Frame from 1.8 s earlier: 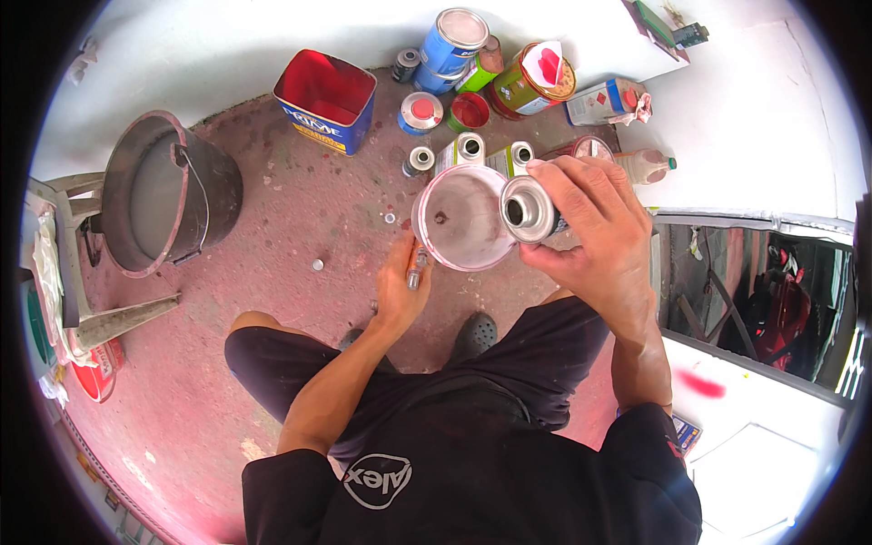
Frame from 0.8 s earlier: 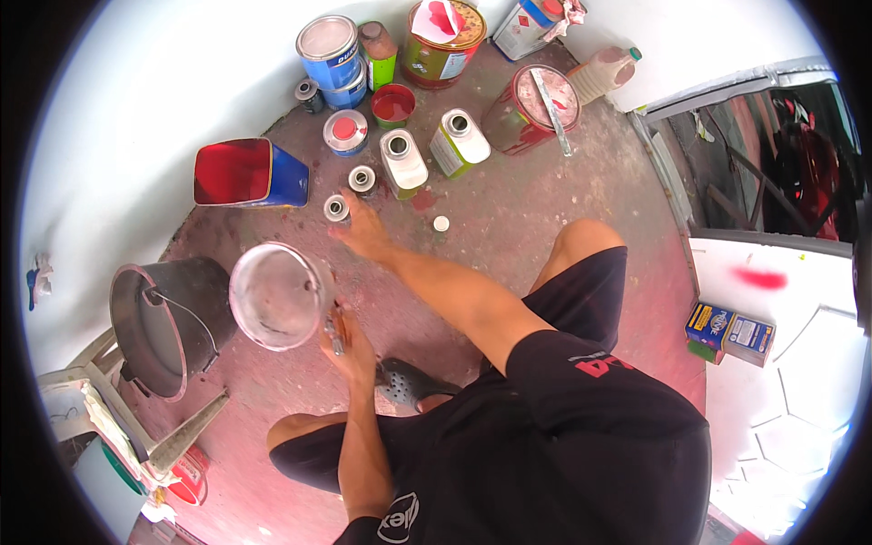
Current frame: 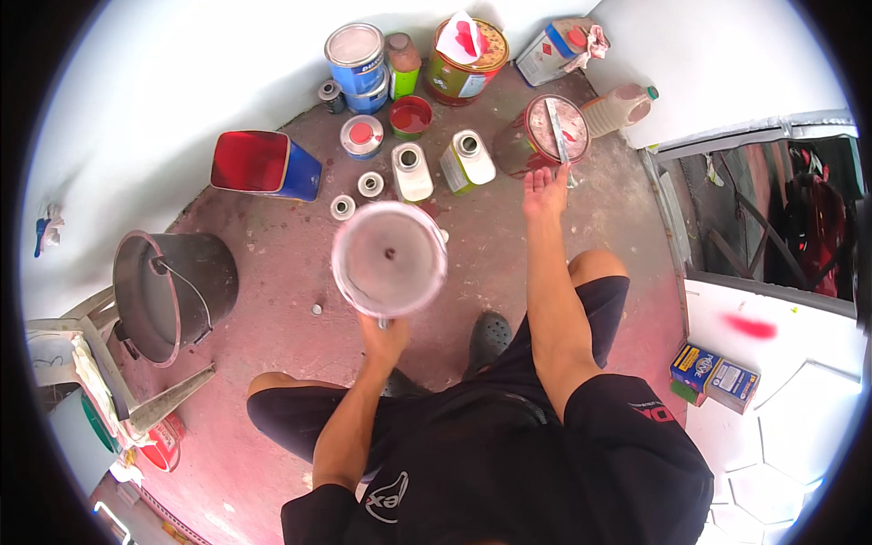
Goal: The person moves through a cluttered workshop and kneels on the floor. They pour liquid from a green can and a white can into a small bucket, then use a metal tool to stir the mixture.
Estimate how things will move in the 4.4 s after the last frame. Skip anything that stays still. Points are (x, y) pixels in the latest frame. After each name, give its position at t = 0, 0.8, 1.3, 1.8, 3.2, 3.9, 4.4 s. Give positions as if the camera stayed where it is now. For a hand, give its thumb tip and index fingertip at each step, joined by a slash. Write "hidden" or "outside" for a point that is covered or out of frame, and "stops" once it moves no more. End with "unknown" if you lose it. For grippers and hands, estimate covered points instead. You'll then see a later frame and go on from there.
spray gun with translucent paint cup: (388, 260) (453, 245) (455, 246) (459, 247) (451, 249) stops
flat metal stirring blade: (560, 140) (454, 252) (447, 250) (456, 250) (452, 260) (449, 246) (449, 265)
left hand: (394, 294)/(387, 275) (414, 279)/(406, 252) (411, 286)/(399, 253) (415, 289)/(403, 254) stops
right hand: (571, 164)/(557, 169) (466, 267)/(458, 246) (470, 272)/(463, 251) (475, 265)/(469, 242) (454, 263)/(443, 244) (472, 252)/(463, 234) (473, 265)/(469, 244)

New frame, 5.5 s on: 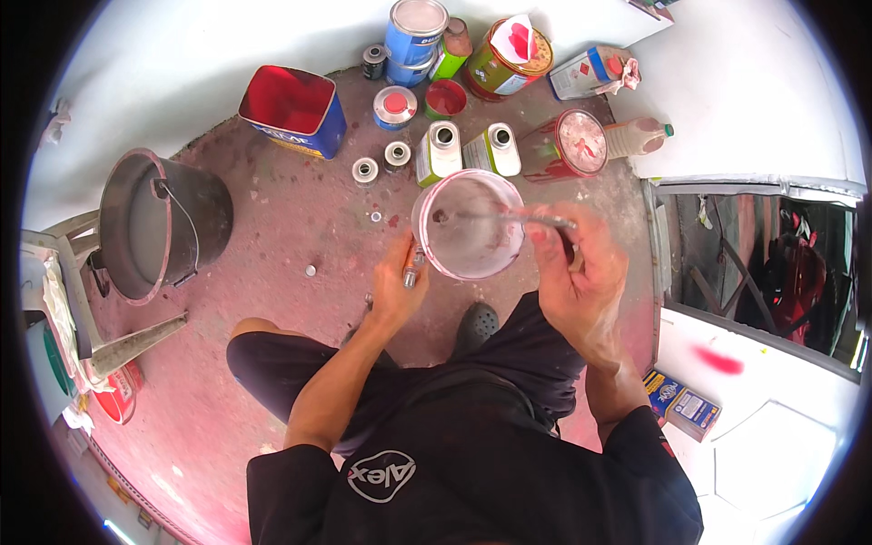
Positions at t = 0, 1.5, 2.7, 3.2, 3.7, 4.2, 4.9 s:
spray gun with translucent paint cup: (463, 226) (441, 229) (452, 228) stops
flat metal stirring blade: (515, 218) (526, 212) (507, 217) (512, 220) (514, 225) (519, 233) (522, 237)
right hand: (520, 233)/(518, 214) (543, 229)/(564, 206) (519, 227)/(533, 204) (526, 230)/(543, 208) (527, 234)/(544, 214) (532, 240)/(550, 221) (538, 242)/(554, 223)

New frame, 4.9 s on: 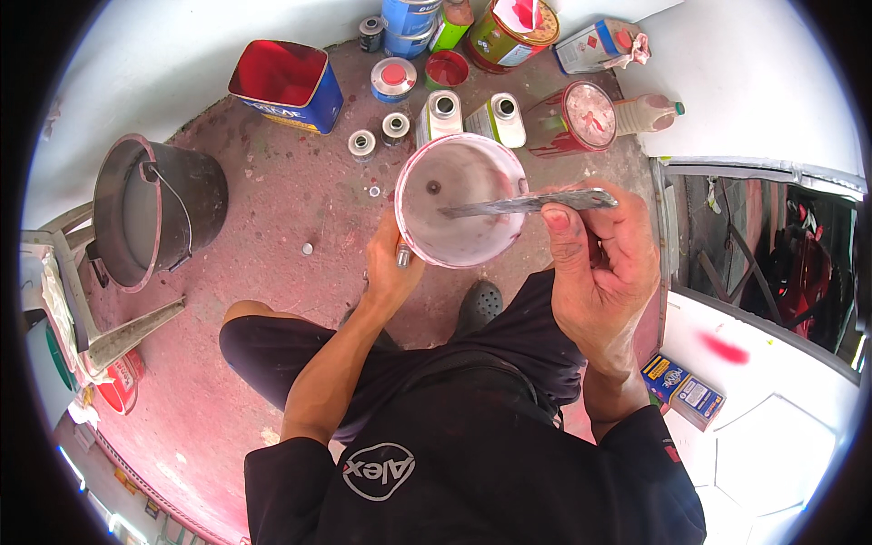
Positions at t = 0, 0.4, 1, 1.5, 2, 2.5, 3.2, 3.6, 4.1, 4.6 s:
flat metal stirring blade: (527, 206) (519, 204) (500, 217) (534, 208) (510, 202) (507, 200) (507, 197) (512, 207) (525, 209) (522, 192)
right hand: (545, 212)/(563, 191) (532, 212)/(546, 193) (509, 225)/(511, 202) (534, 220)/(542, 190) (519, 213)/(519, 186) (514, 210)/(517, 183) (518, 206)/(519, 176) (524, 216)/(526, 189) (536, 216)/(539, 191) (527, 211)/(538, 180)

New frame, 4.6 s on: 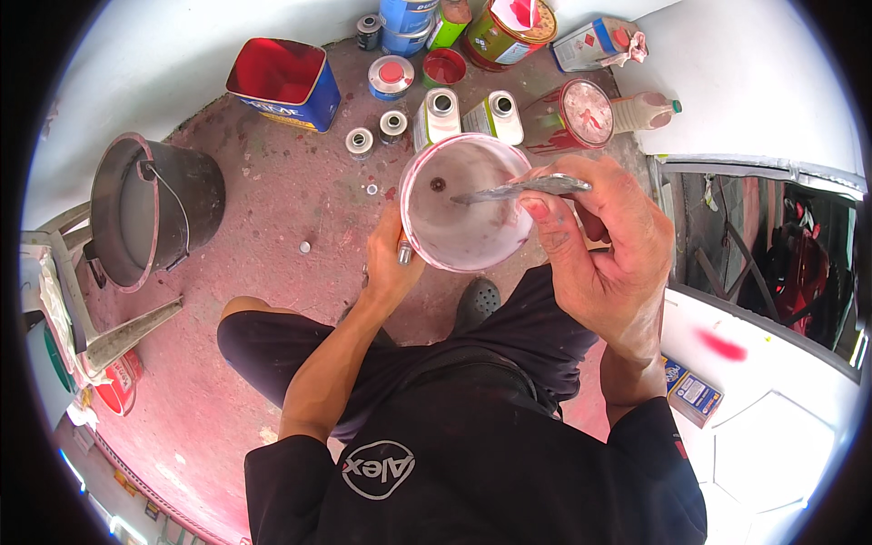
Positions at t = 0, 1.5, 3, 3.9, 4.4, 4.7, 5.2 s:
flat metal stirring blade: (522, 188) (513, 183) (518, 195) (538, 201) (515, 184) stops

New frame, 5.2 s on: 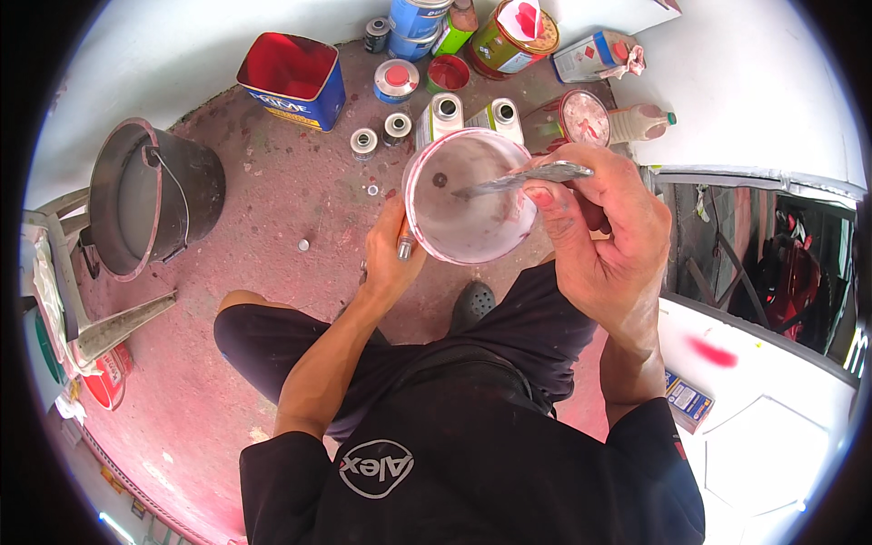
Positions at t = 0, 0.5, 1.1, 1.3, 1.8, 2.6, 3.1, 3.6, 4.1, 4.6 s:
spray gun with translucent paint cup: (466, 199) (468, 200) (472, 197) (473, 202) (473, 203) (478, 207) (473, 201) (476, 205) (484, 211) (485, 212)
flat metal stirring blade: (523, 180) (527, 184) (530, 192) (534, 195) (530, 188) (544, 192) (535, 173) (535, 190) (545, 202) (554, 219)
right hand: (534, 194)/(540, 162) (537, 198)/(546, 168) (537, 200)/(543, 174) (531, 194)/(555, 181) (512, 183)/(553, 168) (523, 184)/(565, 171) (521, 166)/(556, 139) (516, 188)/(550, 163) (526, 200)/(563, 181) (530, 215)/(578, 201)

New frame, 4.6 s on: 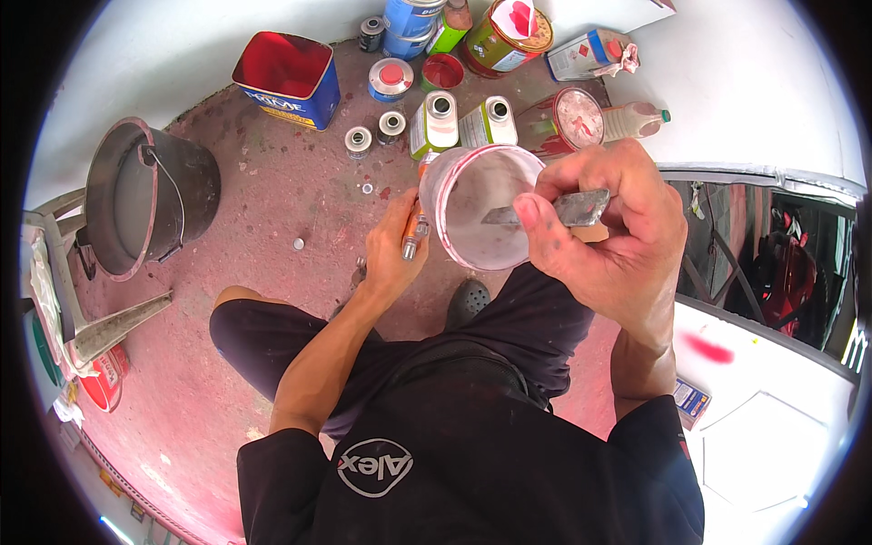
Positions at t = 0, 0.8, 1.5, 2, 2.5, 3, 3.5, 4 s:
spray gun with translucent paint cup: (480, 208) (480, 204) (456, 174) (388, 168) (357, 173) (280, 181) (269, 179) (293, 178)
flat metal stirring blade: (546, 211) (602, 231) (648, 240) (572, 173) (614, 124) (580, 104) (581, 111) (575, 106)
left hand: (422, 230)/(418, 190) (416, 227)/(414, 184) (403, 208)/(398, 172) (388, 208)/(381, 192) (386, 201)/(385, 197) (350, 187)/(346, 181) (343, 186)/(336, 179) (352, 202)/(342, 190)
right hand: (522, 208)/(570, 193) (576, 223)/(652, 220) (634, 227)/(690, 230) (566, 174)/(580, 167) (619, 108)/(623, 108) (561, 132)/(560, 118) (558, 125)/(559, 118) (456, 162)/(457, 163)

